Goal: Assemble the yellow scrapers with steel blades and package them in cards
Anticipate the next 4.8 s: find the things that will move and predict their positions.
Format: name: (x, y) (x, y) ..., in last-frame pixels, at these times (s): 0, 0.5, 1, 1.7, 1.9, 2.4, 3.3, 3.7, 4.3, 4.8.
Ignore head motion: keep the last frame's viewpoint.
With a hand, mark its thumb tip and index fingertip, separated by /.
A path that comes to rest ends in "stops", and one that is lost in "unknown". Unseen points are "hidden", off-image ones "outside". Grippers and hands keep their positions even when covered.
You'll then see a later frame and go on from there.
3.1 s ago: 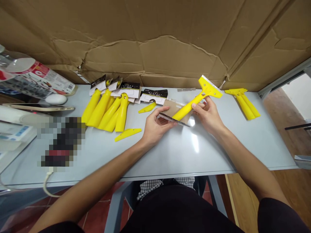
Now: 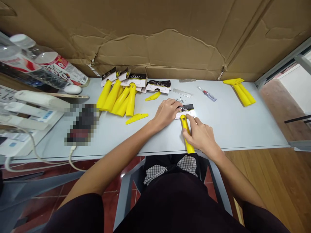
assembled yellow scraper: (186, 131) (186, 129) (186, 127) (185, 127) (185, 127) (185, 127) (185, 127) (185, 127) (173, 133) (133, 102)
black and white packaging card: (184, 111) (183, 109) (183, 108) (183, 107) (183, 107) (183, 107) (183, 107) (183, 107) (178, 107) (136, 77)
left hand: (179, 108)/(182, 107) (181, 114)/(182, 109) (181, 115)/(181, 107) (171, 125)/(173, 115) (171, 126)/(173, 116) (171, 126)/(171, 114) (171, 125)/(172, 114) (187, 126)/(182, 119) (177, 121)/(181, 114) (138, 92)/(141, 85)
right hand: (186, 129)/(187, 116) (186, 127)/(187, 115) (185, 127)/(184, 115) (196, 122)/(199, 109) stops

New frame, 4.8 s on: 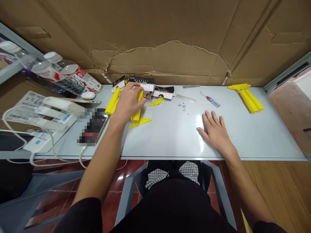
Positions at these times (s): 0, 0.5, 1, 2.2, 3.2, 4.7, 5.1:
assembled yellow scraper: (138, 107) (139, 107) (141, 105) (144, 104) (146, 107) (124, 91) (128, 96)
black and white packaging card: (142, 84) (142, 86) (143, 87) (144, 88) (151, 93) (122, 74) (131, 81)
black and white packaging card: (163, 94) (163, 94) (163, 94) (177, 99) (183, 102) stops
black and white packaging card: (164, 89) (164, 89) (164, 89) (169, 93) (173, 91) stops
yellow blade clamp plate: (141, 122) (139, 123) (155, 113) (169, 116) stops
yellow blade clamp plate: (157, 102) (157, 102) (155, 102) (167, 105) (170, 104) stops
left hand: (143, 98)/(146, 91) (143, 97)/(145, 91) (144, 99)/(146, 92) (149, 101)/(150, 95) (150, 105)/(152, 98) (132, 87)/(132, 87) (135, 92)/(136, 89)
right hand: (199, 128)/(202, 114) (146, 131)/(143, 119) (156, 120)/(155, 108) (172, 106)/(171, 95) (200, 102)/(199, 88) (196, 106)/(195, 95) (196, 107)/(195, 95)

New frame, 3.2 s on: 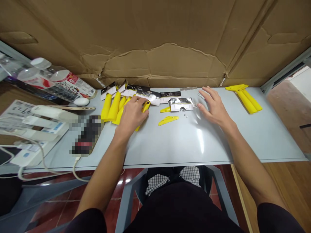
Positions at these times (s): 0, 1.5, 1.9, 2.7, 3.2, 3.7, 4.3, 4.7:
assembled yellow scraper: (143, 111) (120, 95) (124, 101) (135, 103) (122, 106) stops
black and white packaging card: (148, 96) (117, 78) (126, 85) (128, 86) (125, 87) stops
yellow scraper handle: (244, 99) (244, 99) (244, 99) (243, 96) (236, 103) (198, 130) stops
yellow scraper handle: (251, 98) (251, 98) (251, 98) (251, 98) (251, 98) (251, 98) (228, 102) (223, 102)
left hand: (147, 109)/(149, 102) (127, 92)/(127, 91) (131, 96)/(132, 93) (147, 98)/(148, 96) (167, 121)/(170, 115) (170, 118)/(172, 115) (177, 109)/(181, 101) (170, 104)/(175, 94)
right hand: (198, 105)/(197, 90) (195, 109)/(193, 97) (195, 110)/(193, 98) (239, 98)/(242, 96) (237, 109)/(240, 111) (200, 135)/(204, 137) (229, 111)/(229, 106) (225, 108)/(227, 106)

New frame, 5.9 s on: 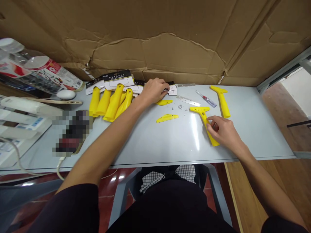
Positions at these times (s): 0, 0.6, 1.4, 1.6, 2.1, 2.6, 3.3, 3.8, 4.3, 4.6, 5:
yellow blade clamp plate: (167, 117) (169, 116) (167, 115) (167, 115) (167, 115) (165, 112) (161, 110) stops
yellow scraper handle: (207, 125) (189, 146) (184, 145) stops
steel scraper blade: (191, 102) (191, 102) (191, 102) (191, 102) (189, 104) (190, 105) (190, 105) (185, 107) (180, 116) (179, 117) (179, 120)
left hand: (167, 92)/(170, 90) (167, 118)/(169, 115) (138, 90)/(156, 94) (147, 94)/(156, 97) (163, 117)/(164, 117) (162, 113)/(161, 111) (157, 111)/(158, 109) (161, 109)/(162, 105) (168, 115)/(168, 115) (169, 117)/(170, 116) (167, 120)/(169, 120)
right hand: (208, 125)/(206, 123) (187, 146)/(187, 142) (207, 95)/(197, 97) (210, 95)/(199, 98) (198, 108)/(198, 106) (197, 109)/(197, 108) (198, 109)/(199, 108) (192, 112)/(194, 110) (189, 117)/(189, 116) (189, 118)/(189, 116) (187, 119)/(189, 120)

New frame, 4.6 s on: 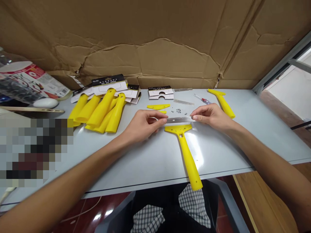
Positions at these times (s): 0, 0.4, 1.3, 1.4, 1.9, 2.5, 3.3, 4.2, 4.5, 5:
yellow scraper handle: (187, 155) (187, 155) (189, 160) (189, 159) (189, 158) (181, 152) (178, 151) (177, 156) (184, 155) (181, 157)
steel scraper blade: (179, 120) (179, 124) (179, 127) (180, 127) (177, 128) (178, 112) (176, 117) (174, 120) stops
left hand: (167, 120)/(168, 120) (166, 125)/(168, 125) (168, 128)/(169, 128) (168, 128)/(169, 128) (169, 133)/(168, 131) (169, 122)/(169, 116) (173, 119)/(172, 116) (168, 119)/(160, 113) (170, 120)/(162, 115) (169, 121)/(157, 118)
right hand: (190, 119)/(190, 118) (188, 122)/(190, 123) (183, 131)/(182, 126) (183, 133)/(183, 127) (184, 130)/(183, 128) (185, 115)/(187, 121) (183, 120)/(185, 120) (182, 119)/(183, 120) (185, 120)/(185, 114) (183, 121)/(184, 120)

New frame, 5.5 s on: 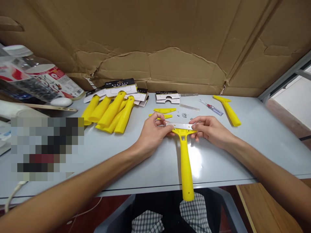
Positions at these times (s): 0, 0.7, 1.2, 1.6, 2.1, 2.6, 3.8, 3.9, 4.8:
yellow blade clamp plate: (163, 116) (162, 117) (162, 118) (158, 114) (183, 129) stops
yellow scraper handle: (186, 162) (192, 157) (193, 156) (192, 157) (189, 161) (189, 161) stops
steel scraper blade: (180, 126) (185, 123) (186, 123) (185, 123) (186, 124) (182, 126) (182, 123) stops
left hand: (175, 125)/(164, 121) (160, 113)/(163, 111) (158, 118)/(160, 116) (160, 113)/(162, 108) (181, 126)/(175, 122) (185, 130)/(177, 122) (179, 126)/(175, 121) (179, 126)/(175, 122) (179, 126)/(177, 124)
right hand: (189, 127)/(189, 125) (194, 124)/(195, 122) (195, 123)/(195, 122) (194, 124)/(194, 122) (190, 128)/(189, 125) (190, 128)/(189, 124) (191, 124)/(190, 119) stops

